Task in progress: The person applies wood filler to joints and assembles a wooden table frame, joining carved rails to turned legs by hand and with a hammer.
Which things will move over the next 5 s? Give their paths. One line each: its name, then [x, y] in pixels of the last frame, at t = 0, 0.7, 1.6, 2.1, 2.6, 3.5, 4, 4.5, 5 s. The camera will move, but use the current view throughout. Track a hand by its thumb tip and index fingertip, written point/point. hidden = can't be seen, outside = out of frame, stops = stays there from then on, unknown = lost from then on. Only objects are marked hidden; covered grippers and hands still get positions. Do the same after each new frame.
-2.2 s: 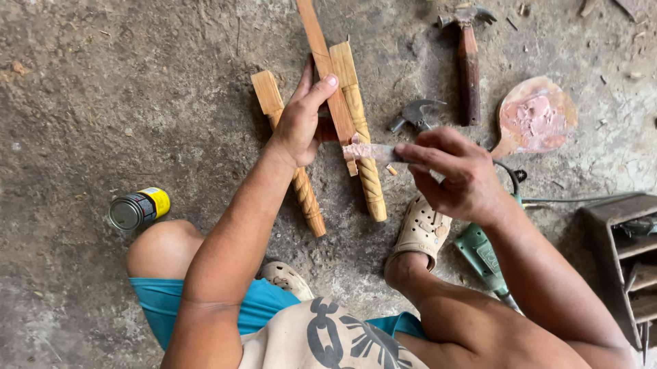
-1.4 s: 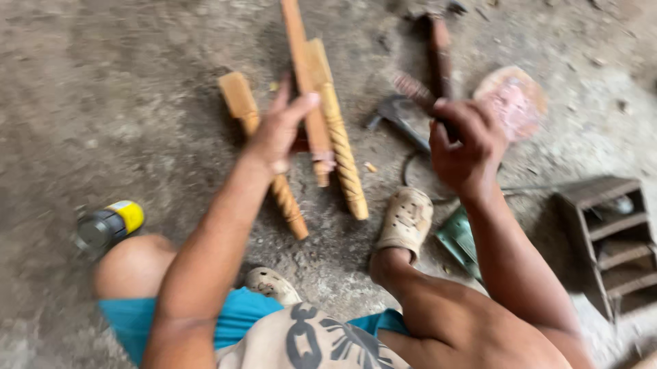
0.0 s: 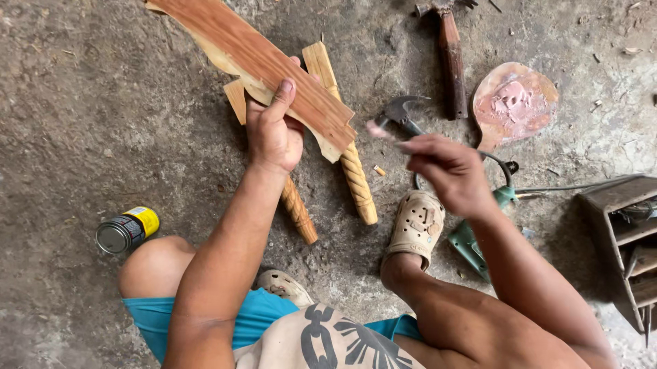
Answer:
carved wooden rail with pink filler on its ends: [257, 64] [225, 66] [243, 66] [301, 74] [332, 123] [325, 88] outside outside outside
putty knife: [392, 139] [363, 158] [351, 177] [546, 145] [545, 146] [544, 150] [544, 150] [550, 142] [556, 134]
darker spiral-turned table leg: [287, 190] [287, 190] [287, 190] [287, 190] [287, 190] [274, 151] [268, 156] [274, 161] [306, 151]
left hand: [287, 85]/[286, 62] [279, 83]/[271, 61] [274, 79]/[256, 62] [291, 110]/[290, 76] [329, 130]/[351, 125] [293, 143]/[272, 111] [283, 154]/[259, 127] [288, 158]/[264, 128] [317, 137]/[297, 102]
right hand: [416, 162]/[405, 154] [380, 178]/[372, 161] [377, 193]/[365, 178] [562, 157]/[558, 150] [378, 113]/[355, 101] [383, 121]/[383, 86] outside outside [552, 149]/[558, 149]

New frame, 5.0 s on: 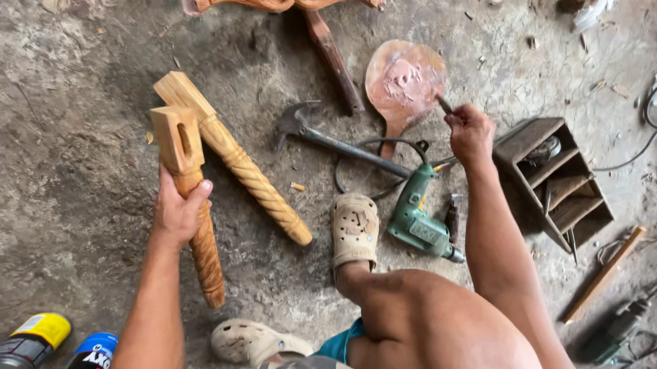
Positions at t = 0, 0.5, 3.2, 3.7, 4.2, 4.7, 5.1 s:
putty knife: [445, 105] [425, 100] [429, 153] [440, 130] [436, 134] [440, 130] [434, 114]
darker spiral-turned table leg: [195, 205] [211, 218] hidden [159, 223] [156, 229] [158, 227] [152, 226]
left hand: [205, 182]/[168, 150] [228, 198]/[200, 165] unknown
right hand: [448, 115]/[454, 114] [435, 108]/[431, 103] [428, 159]/[432, 143] [433, 151]/[439, 134] [431, 151]/[439, 132] [440, 143]/[441, 131] [439, 135]/[440, 124]

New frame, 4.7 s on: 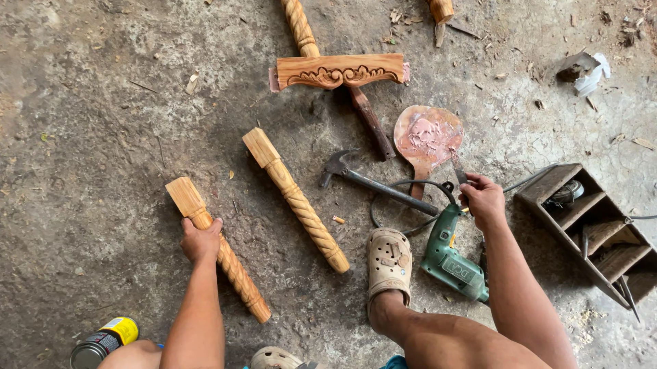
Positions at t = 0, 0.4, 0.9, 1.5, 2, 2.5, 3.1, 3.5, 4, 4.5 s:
putty knife: [460, 174] [454, 162] [463, 177] [463, 177] [463, 177] hidden hidden hidden hidden hidden
left hand: [221, 220]/[188, 219] [221, 219]/[186, 217] [207, 319]/[188, 302] outside outside outside outside outside outside outside
right hand: [461, 185]/[462, 176] [461, 180]/[461, 171] [456, 298]/[458, 280] outside outside outside outside outside outside outside

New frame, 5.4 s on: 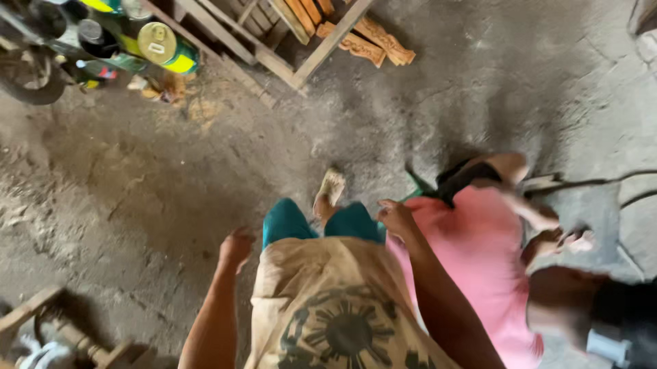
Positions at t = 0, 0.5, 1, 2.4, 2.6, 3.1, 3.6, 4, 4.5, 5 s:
bundle of wooden rails: [352, 44] [352, 44] [344, 67] outside outside outside outside outside outside outside
carved scalloped wooden rail: [383, 39] [383, 39] [377, 53] outside outside outside outside outside outside outside
left hand: [252, 245]/[248, 246] [364, 82]/[350, 82] [364, 45]/[343, 66] outside outside outside outside outside outside outside
right hand: [381, 236]/[383, 224] [412, 122]/[420, 116] [396, 67]/[400, 45] outside outside outside outside outside outside outside

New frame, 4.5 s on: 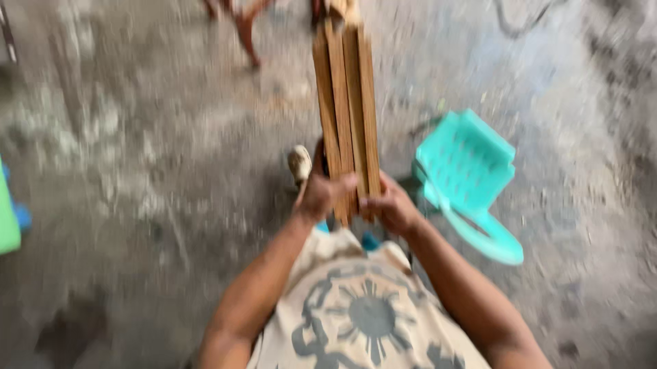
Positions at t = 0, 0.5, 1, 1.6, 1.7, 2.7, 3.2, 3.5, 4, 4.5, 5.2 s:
bundle of wooden rails: [338, 123] outside outside outside outside outside outside outside outside outside outside
carved scalloped wooden rail: [369, 121] outside outside outside outside outside outside outside outside outside outside
left hand: [354, 178]/[344, 140] [409, 9]/outside outside outside outside outside outside outside outside outside outside
right hand: [363, 203]/[357, 178] [406, 35]/[403, 23] outside outside outside outside outside outside outside outside outside

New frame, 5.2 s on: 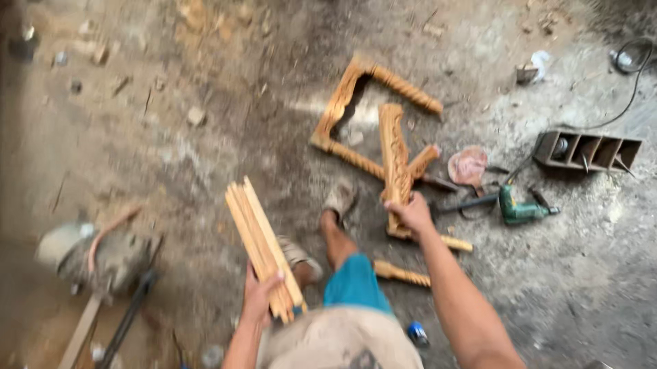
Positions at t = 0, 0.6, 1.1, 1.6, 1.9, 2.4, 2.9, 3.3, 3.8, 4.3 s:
bundle of wooden rails: [265, 249] [267, 177] [268, 177] [269, 180] [270, 182] [274, 178] stops
carved scalloped wooden rail: [395, 167] [360, 116] [352, 124] [357, 116] [357, 122] [357, 118] [359, 123] stops
left hand: [282, 273]/[264, 252] [274, 195]/[269, 188] [272, 193]/[269, 191] [274, 194]/[269, 191] [275, 197]/[270, 193] [279, 193]/[273, 186] [280, 196]/[272, 191] stops
right hand: [389, 203]/[399, 197] [342, 134]/[356, 136] [335, 133]/[351, 136] [334, 133]/[352, 135] [340, 137]/[356, 140] [332, 147]/[349, 141] [347, 144]/[347, 143] [347, 144]/[348, 143] [347, 146]/[347, 144] [351, 144]/[358, 145]

